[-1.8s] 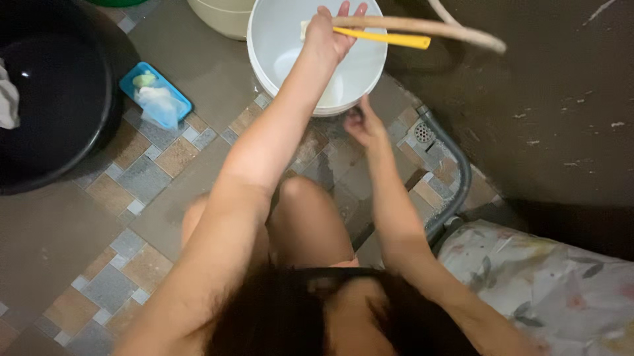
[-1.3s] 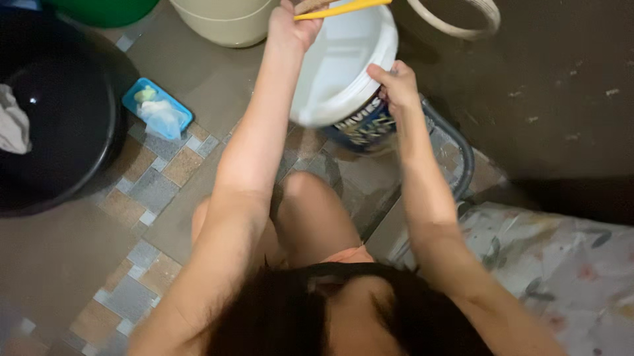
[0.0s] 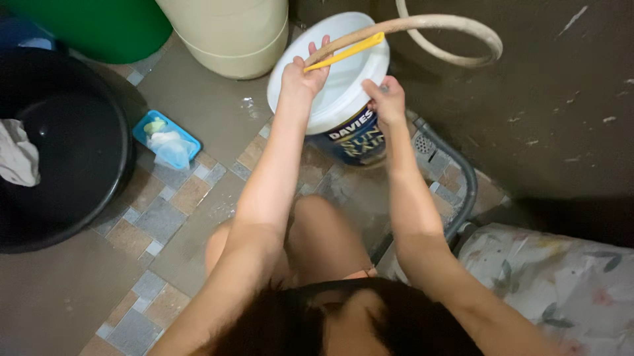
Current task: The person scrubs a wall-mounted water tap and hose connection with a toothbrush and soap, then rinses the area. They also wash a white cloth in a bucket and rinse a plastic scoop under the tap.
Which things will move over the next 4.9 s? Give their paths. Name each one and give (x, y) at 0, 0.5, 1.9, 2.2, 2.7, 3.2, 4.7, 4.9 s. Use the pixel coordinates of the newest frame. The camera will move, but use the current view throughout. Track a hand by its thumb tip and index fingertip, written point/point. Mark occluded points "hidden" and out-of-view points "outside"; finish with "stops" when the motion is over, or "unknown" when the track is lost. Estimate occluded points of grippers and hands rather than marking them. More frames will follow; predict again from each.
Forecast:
white paint bucket with blue label: (335, 91) (335, 73) stops
yellow toothbrush: (339, 56) (352, 62) (387, 69) (406, 40) outside hidden outside outside
beige hose with white plastic tap: (461, 30) (426, 94) (402, 83) (432, 42) outside outside outside outside
left hand: (293, 60)/(307, 56) (312, 5)/(320, 10) (410, 31)/(415, 21) outside outside outside outside outside
right hand: (365, 83)/(370, 85) (379, 123)/(373, 126) unknown

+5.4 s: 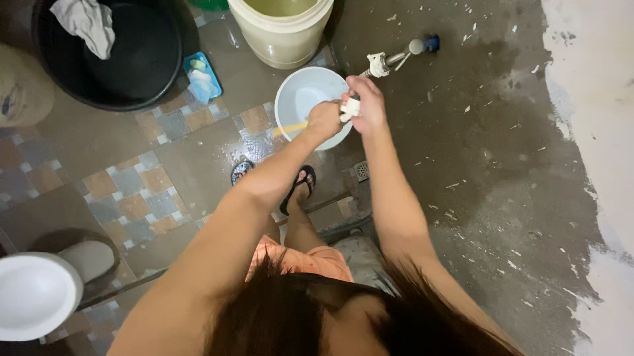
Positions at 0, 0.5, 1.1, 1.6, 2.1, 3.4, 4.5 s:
yellow toothbrush: (294, 128) (297, 112) (279, 104) (278, 129) (365, 153) (344, 124) (275, 112)
beige hose with white plastic tap: (350, 109) (342, 102) (345, 95) (351, 104) (350, 165) (387, 149) (396, 105)
left hand: (342, 117)/(338, 113) (346, 103)/(343, 99) (343, 115)/(342, 104) (350, 122)/(347, 112) (400, 103)/(399, 107) (396, 60)/(391, 54) (216, 78)/(219, 80)
right hand: (351, 81)/(352, 80) (336, 87)/(335, 82) (340, 66)/(340, 62) (352, 80)/(345, 82) (404, 67)/(405, 68) (417, 79)/(417, 78) (257, 97)/(260, 111)

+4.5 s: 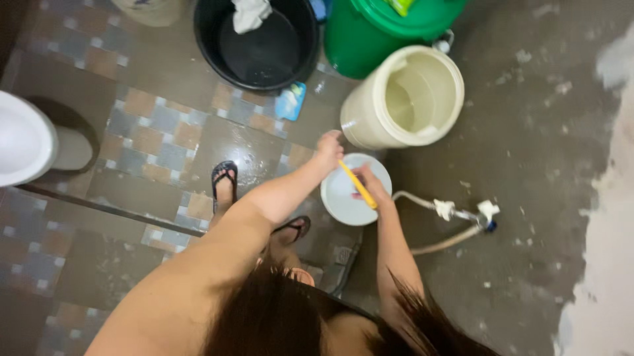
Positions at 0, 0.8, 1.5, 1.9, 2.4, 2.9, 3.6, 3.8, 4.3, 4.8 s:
yellow toothbrush: (356, 182) outside outside outside hidden hidden hidden hidden hidden hidden
large cream bucket: (151, 10) (151, 10) (151, 10) (151, 10) outside outside outside outside outside outside
left hand: (338, 131)/(337, 133) (296, 3)/outside (287, 7)/(290, 7) outside outside outside (19, 5)/outside (25, 20)/outside (15, 2)/outside outside
right hand: (362, 168)/(353, 176) (347, 2)/outside outside outside outside outside outside outside (82, 23)/(80, 27) (92, 20)/(89, 21)

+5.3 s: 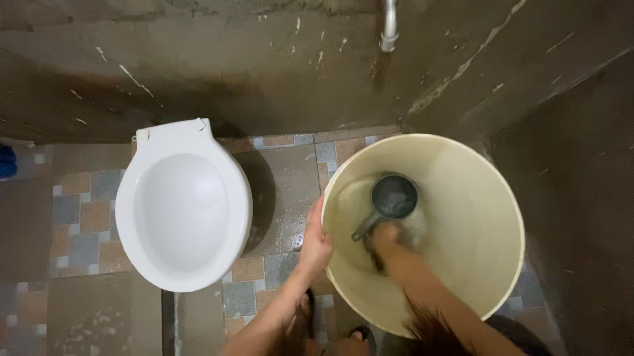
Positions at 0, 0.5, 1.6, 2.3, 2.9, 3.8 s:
large cream bucket: (422, 235) (426, 248) stops
gray plastic scoop: (388, 247) (394, 278) hidden hidden hidden hidden
left hand: (327, 231)/(322, 196) (345, 275)/(328, 233) outside outside (392, 13)/(375, 3) outside
right hand: (375, 241)/(373, 228) (402, 265)/(405, 244) outside outside outside unknown

